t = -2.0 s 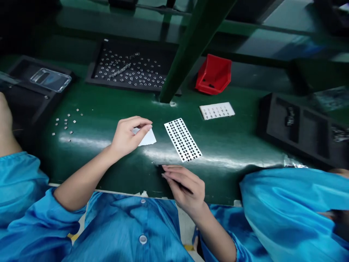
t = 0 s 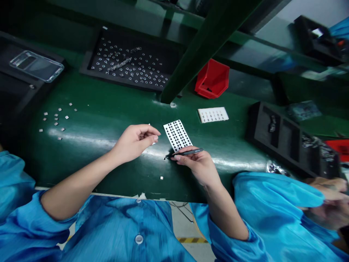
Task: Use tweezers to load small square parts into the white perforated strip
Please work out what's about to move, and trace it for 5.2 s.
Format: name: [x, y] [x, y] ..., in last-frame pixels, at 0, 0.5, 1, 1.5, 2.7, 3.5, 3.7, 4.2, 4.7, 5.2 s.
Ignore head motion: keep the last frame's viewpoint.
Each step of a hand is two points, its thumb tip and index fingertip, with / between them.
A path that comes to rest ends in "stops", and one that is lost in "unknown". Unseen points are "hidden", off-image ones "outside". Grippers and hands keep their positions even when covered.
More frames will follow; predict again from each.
black tweezers: [185, 153] [187, 154] [176, 143] [177, 144] [190, 131] [220, 126] [225, 120] [202, 123] [191, 127] [187, 127]
small square metal part: [161, 178] [161, 178] [161, 178] [161, 178] [161, 178] [158, 153] [157, 147] [154, 130] stops
small square adhesive frame: [166, 158] [166, 158] [165, 157] [165, 157] [159, 132] [188, 123] [189, 119] [169, 120] [162, 126] [158, 130]
left hand: [159, 138]/[160, 137] [161, 141]/[161, 139] [161, 141]/[162, 139] [161, 141]/[162, 139] [160, 133]/[160, 134] [161, 175]/[159, 181] [162, 176]/[161, 185] [159, 130]/[153, 129] [158, 130]/[156, 128] [156, 126]/[157, 125]
right hand: [174, 157]/[177, 153] [175, 159]/[178, 154] [169, 154]/[170, 147] [170, 154]/[171, 148] [176, 132]/[185, 129] [203, 122]/[208, 124] [208, 116]/[216, 117] [186, 122]/[196, 122] [176, 126]/[187, 125] [174, 128]/[186, 124]

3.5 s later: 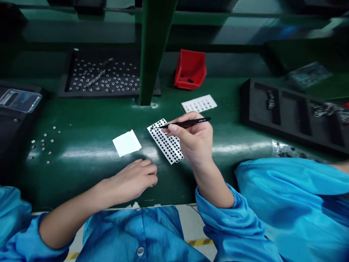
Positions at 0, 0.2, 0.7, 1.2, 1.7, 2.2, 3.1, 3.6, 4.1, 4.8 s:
black tweezers: [187, 123] [190, 116] [170, 124] [160, 130] [156, 130] [155, 134] [154, 131] stops
small square metal part: [140, 159] [137, 154] [132, 139] [132, 140] [132, 139] [133, 145] [133, 139] stops
small square adhesive frame: [156, 127] [157, 121] [141, 126] [136, 133] [133, 138] [131, 144] [131, 139] stops
left hand: [151, 181]/[150, 187] [151, 182]/[151, 191] [134, 138]/[131, 137] [132, 138]/[132, 136] [130, 135]/[132, 133] [133, 138]/[133, 136] [129, 134]/[130, 132] stops
right hand: [168, 123]/[178, 122] [172, 116]/[185, 114] [154, 125]/[167, 123] [148, 131]/[158, 128] [145, 133]/[156, 127] [144, 140]/[154, 134] [141, 134]/[153, 128] stops

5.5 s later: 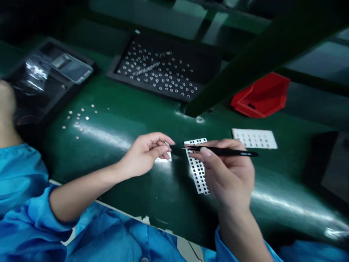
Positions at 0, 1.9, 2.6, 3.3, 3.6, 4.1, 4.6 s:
black tweezers: [219, 151] [230, 140] [272, 135] [249, 206] [242, 198] [241, 195] [247, 200]
white perforated strip: [198, 167] [198, 167] [196, 159] [193, 156] stops
left hand: [173, 150]/[173, 146] [211, 42]/[211, 41] [204, 190]/[209, 187] [200, 189]/[204, 183] [199, 188]/[203, 183] [199, 188]/[201, 180] [199, 188]/[203, 180]
right hand: [201, 149]/[215, 146] [214, 149]/[215, 140] [256, 125]/[258, 127] [230, 198]/[236, 197] [228, 195]/[233, 191] [228, 196]/[233, 189] [232, 199]/[238, 194]

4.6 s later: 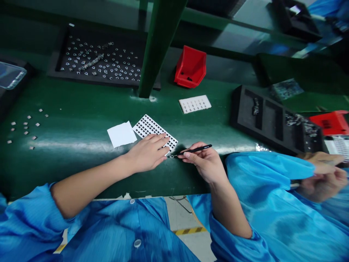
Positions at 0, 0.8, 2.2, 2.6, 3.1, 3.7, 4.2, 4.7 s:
black tweezers: [194, 150] [158, 115] [161, 126] [164, 124] [165, 118] [168, 116] [171, 115] [173, 115]
small square adhesive frame: [172, 156] [132, 116] [134, 132] [136, 132] [137, 126] [136, 123] [138, 122] [138, 121]
left hand: [165, 156]/[166, 150] [136, 121]/[136, 119] [132, 131]/[130, 137] [136, 132]/[134, 130] [51, 124]/[53, 125] [42, 118]/[49, 119] [38, 119]/[49, 119] [45, 125]/[51, 125]
right hand: [184, 154]/[189, 149] [145, 113]/[157, 113] [143, 132]/[156, 126] [146, 129]/[160, 124] [146, 121]/[161, 118] [149, 119]/[162, 117] [151, 118]/[164, 115] [152, 117]/[165, 114]

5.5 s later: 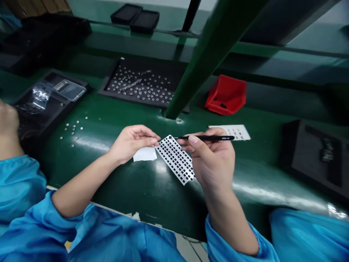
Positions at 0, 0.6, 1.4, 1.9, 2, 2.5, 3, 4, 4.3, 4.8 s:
black tweezers: [204, 138] [193, 142] [185, 141] [181, 140] [181, 140] [179, 141] [179, 140] [180, 140] [180, 140] [188, 136]
small square adhesive frame: [170, 138] [162, 144] [160, 143] [158, 145] [158, 145] [157, 145] [157, 145] [156, 145] [158, 144] hidden
left hand: [161, 142]/[156, 137] [159, 143]/[156, 141] [157, 141]/[158, 140] [157, 142]/[158, 141] [156, 142]/[157, 141] [157, 141]/[157, 141] [157, 141]/[157, 140] [156, 144]/[157, 142] [159, 145]/[157, 143] [152, 134]/[137, 136]
right hand: [187, 135]/[205, 134] [177, 141]/[194, 140] [172, 140]/[186, 138] [170, 141]/[182, 137] [169, 141]/[182, 137] [167, 141]/[181, 138] [167, 140]/[181, 137] [168, 140]/[181, 138] [166, 140]/[180, 137] [175, 135]/[188, 134]

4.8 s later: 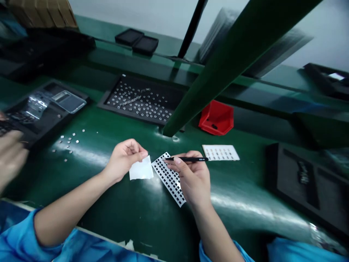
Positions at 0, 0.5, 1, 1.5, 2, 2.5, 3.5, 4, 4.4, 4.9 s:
black tweezers: [187, 159] [193, 163] [199, 165] [209, 165] [230, 201] [215, 204] [226, 195] [194, 176] [195, 177] [199, 177]
small square adhesive frame: hidden hidden hidden hidden hidden [191, 205] [197, 193] [166, 183] [168, 183] [172, 182]
left hand: [152, 154]/[137, 155] [163, 114]/[161, 112] [166, 111]/[162, 111] [135, 135]/[136, 137] [183, 240]/[181, 203] [183, 237]/[184, 206] [182, 228]/[181, 213] [73, 147]/[77, 146] [79, 149]/[80, 152] [138, 155]/[134, 150]
right hand: [175, 157]/[186, 155] [179, 159]/[188, 160] [185, 161]/[191, 162] [188, 162]/[197, 159] [215, 196]/[214, 191] [200, 204]/[203, 199] [217, 195]/[221, 191] [180, 178]/[184, 172] [183, 181]/[185, 174] [185, 179]/[189, 173]

